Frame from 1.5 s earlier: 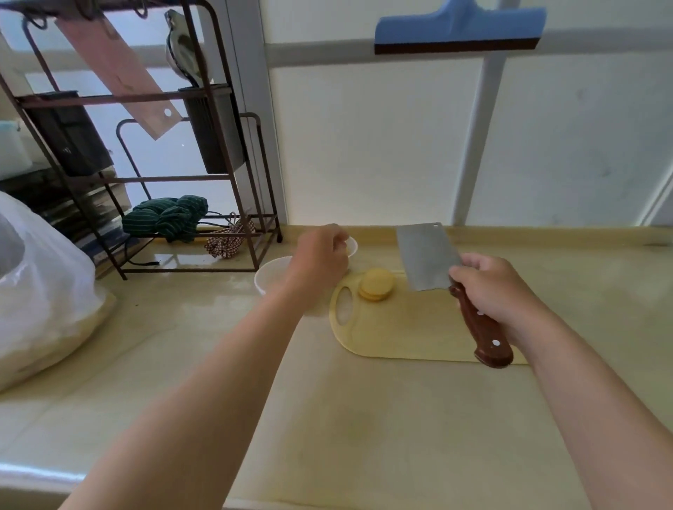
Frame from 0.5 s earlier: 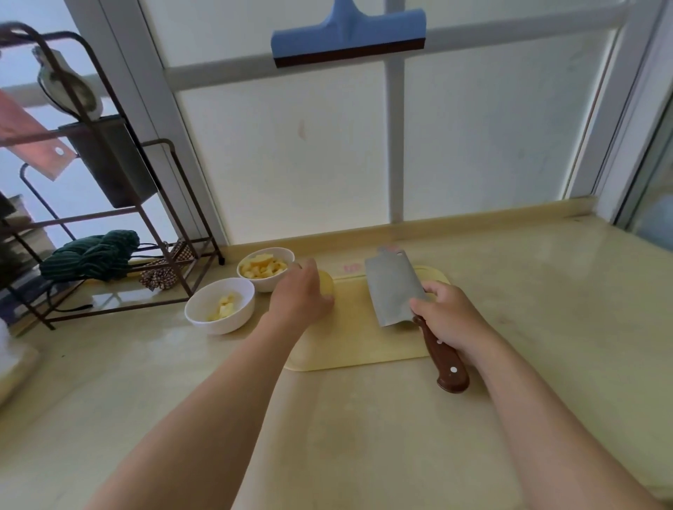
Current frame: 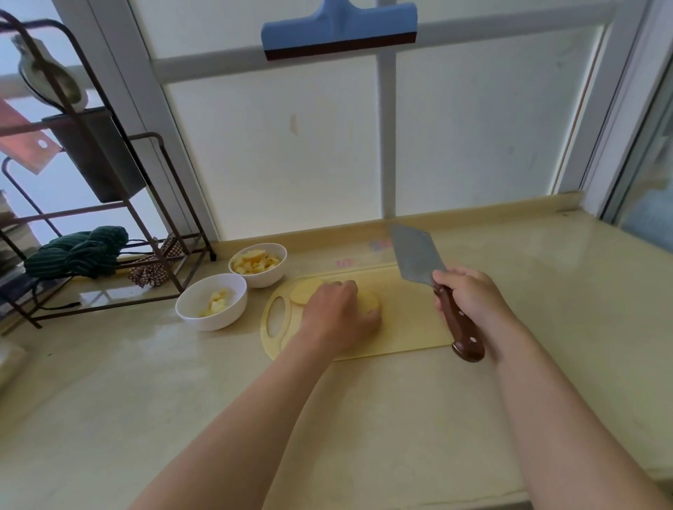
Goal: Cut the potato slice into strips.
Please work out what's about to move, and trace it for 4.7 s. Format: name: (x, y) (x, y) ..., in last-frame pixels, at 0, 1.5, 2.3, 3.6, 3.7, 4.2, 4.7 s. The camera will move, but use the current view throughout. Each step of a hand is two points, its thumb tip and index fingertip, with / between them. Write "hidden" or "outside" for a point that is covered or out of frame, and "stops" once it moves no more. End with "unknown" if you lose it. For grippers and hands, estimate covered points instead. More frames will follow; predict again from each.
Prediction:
cleaver with brown wooden handle: (433, 280) (452, 296) (419, 295) (418, 306) (409, 305) (412, 298) (412, 299)
oval potato slice: (363, 304) (396, 315) stops
left hand: (376, 306)/(353, 296) (381, 332)/(386, 311) (392, 325)/(395, 315) (393, 324)/(398, 321) (392, 324)/(399, 321) (383, 323)/(387, 324) (382, 323)/(388, 325)
right hand: (434, 278)/(433, 283) (450, 282)/(440, 276) (424, 287)/(427, 292) (427, 304)/(388, 251) (418, 302)/(383, 249) (425, 292)/(388, 245) (425, 293)/(391, 244)

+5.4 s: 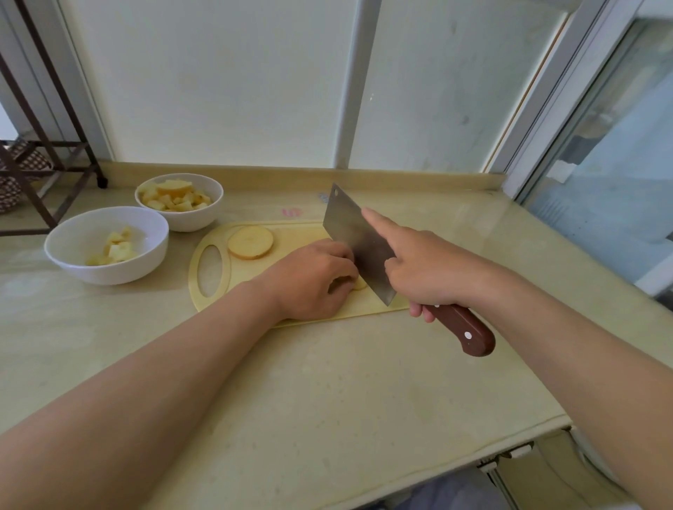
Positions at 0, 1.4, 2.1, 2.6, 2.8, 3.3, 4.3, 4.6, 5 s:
cleaver with brown wooden handle: (384, 265) (369, 255) (374, 265) (351, 253) (349, 250) (372, 266) (361, 271) (341, 250) (355, 257)
left hand: (347, 284)/(352, 285) (340, 282)/(339, 290) (340, 281)/(343, 284) (340, 281)/(349, 286) (334, 282)/(346, 286) (336, 277)/(332, 286) (335, 279)/(334, 286) (331, 283)/(342, 288) (334, 280)/(336, 287)
right hand: (397, 259)/(361, 198) (386, 250)/(350, 194) (388, 259)/(351, 198) (363, 252)/(332, 194) (360, 248)/(331, 192) (383, 258)/(343, 194) (370, 267)/(339, 206) (351, 252)/(322, 192) (370, 251)/(338, 192)

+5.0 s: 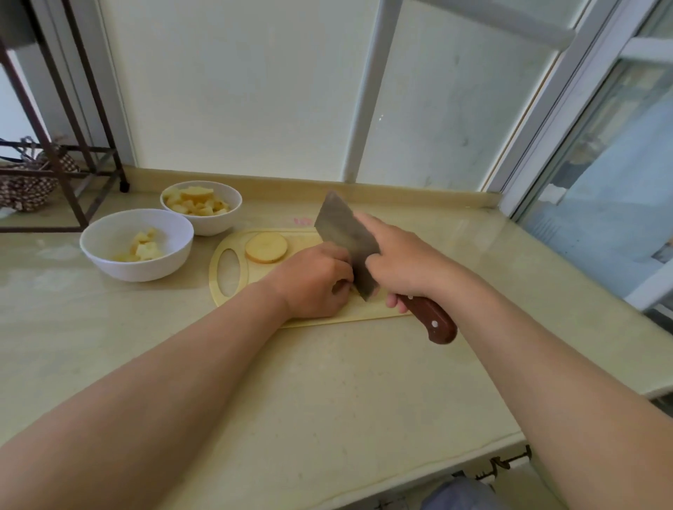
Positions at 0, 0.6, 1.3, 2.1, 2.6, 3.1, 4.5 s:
cleaver with brown wooden handle: (367, 263) (413, 272) (406, 274) (417, 272) (411, 274) (410, 274) (412, 269)
left hand: (347, 285)/(348, 292) (348, 285)/(349, 252) (350, 287)/(360, 252) (368, 284)/(348, 274) (360, 291)/(353, 263) (367, 292)/(354, 264) (362, 295)/(372, 291)
right hand: (382, 258)/(352, 203) (420, 267)/(411, 234) (413, 269)/(400, 233) (423, 268)/(410, 228) (424, 272)/(399, 229) (422, 273)/(396, 227) (426, 264)/(402, 215)

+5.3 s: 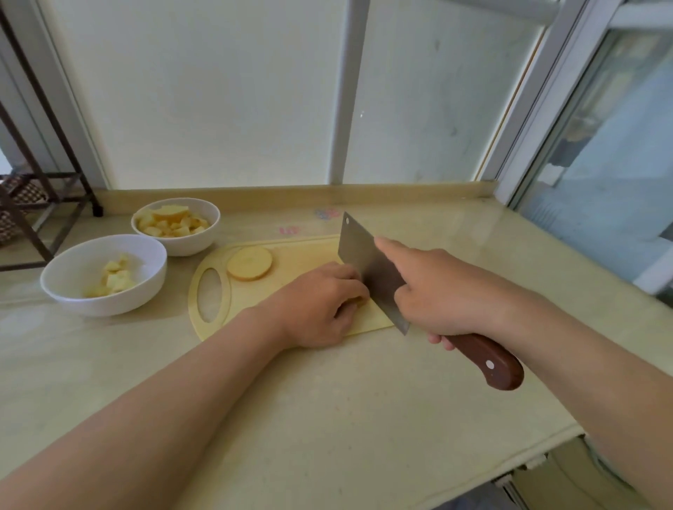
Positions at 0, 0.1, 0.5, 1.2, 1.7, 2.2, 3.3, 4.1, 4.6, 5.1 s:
cleaver with brown wooden handle: (400, 292) (396, 291) (376, 272) (389, 285) (402, 300) (361, 272) (368, 292) (372, 284) (372, 281) (369, 288)
left hand: (354, 305)/(366, 304) (353, 305)/(366, 304) (348, 305)/(346, 303) (345, 306)/(347, 307) (345, 304)/(348, 307) (338, 307)/(342, 306) (335, 303)/(342, 305) (332, 301)/(336, 304) stops
right hand: (407, 287)/(366, 233) (405, 285)/(367, 234) (389, 273)/(360, 216) (403, 278)/(371, 220) (412, 290)/(374, 232) (373, 271)/(347, 211) (378, 290)/(348, 229) (387, 282)/(355, 221) (388, 278)/(351, 214) (382, 283)/(348, 220)

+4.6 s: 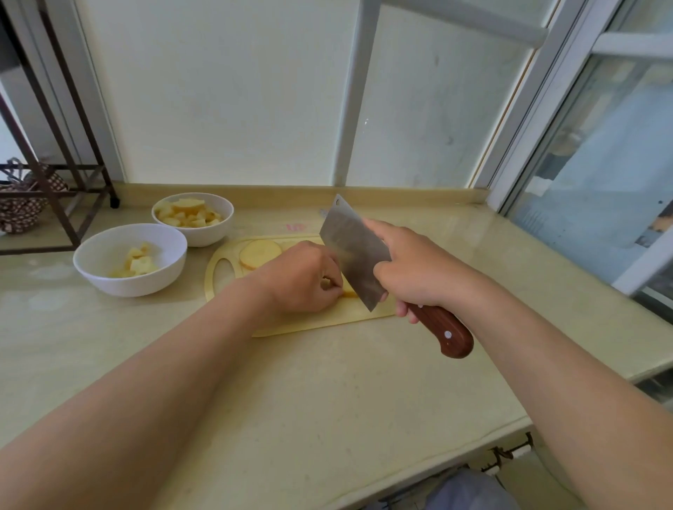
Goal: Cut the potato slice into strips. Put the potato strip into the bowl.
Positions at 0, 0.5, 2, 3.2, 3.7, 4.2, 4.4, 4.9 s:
cleaver with brown wooden handle: (376, 271) (374, 278) (426, 296) (384, 303) (388, 307) (388, 309) (390, 306) (335, 266)
oval potato slice: (345, 286) (345, 286) (345, 286) (355, 276) (352, 276) (359, 279) (360, 275) (300, 235)
left hand: (336, 289)/(341, 294) (335, 288)/(339, 294) (350, 284)/(346, 268) (359, 289)/(344, 277) (359, 291)/(352, 254) (378, 282)/(373, 270) (378, 278)/(372, 270) (316, 235)/(320, 229)
right hand: (391, 268)/(358, 210) (386, 273)/(355, 216) (439, 297)/(430, 258) (394, 297)/(379, 265) (392, 300)/(380, 264) (393, 298)/(380, 265) (394, 295)/(382, 264) (337, 254)/(320, 224)

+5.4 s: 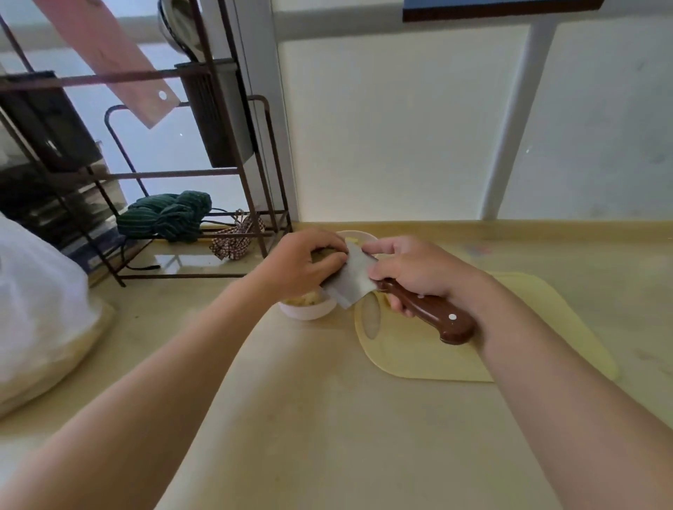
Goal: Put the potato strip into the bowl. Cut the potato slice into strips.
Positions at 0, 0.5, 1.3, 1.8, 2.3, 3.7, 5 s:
cleaver with brown wooden handle: (373, 280) (395, 277) (560, 295) (640, 360) (572, 367) (379, 282) (517, 310)
oval potato slice: (326, 257) (308, 293) stops
round potato slice: (403, 292) (403, 292) (403, 292) (403, 292) (403, 292) hidden (425, 293)
small potato end piece: (476, 338) (476, 338) (476, 338) (489, 339) (503, 341) hidden hidden
left hand: (341, 257)/(347, 253) (318, 264)/(320, 271) (389, 277)/(396, 270) (478, 342)/(469, 337) (505, 345)/(495, 339) (316, 258)/(329, 256) (438, 300)/(417, 275)
right hand: (371, 274)/(359, 256) (401, 269)/(387, 245) (571, 289)/(554, 250) (660, 360)/(632, 312) (593, 361)/(557, 336) (381, 275)/(370, 245) (530, 307)/(514, 277)

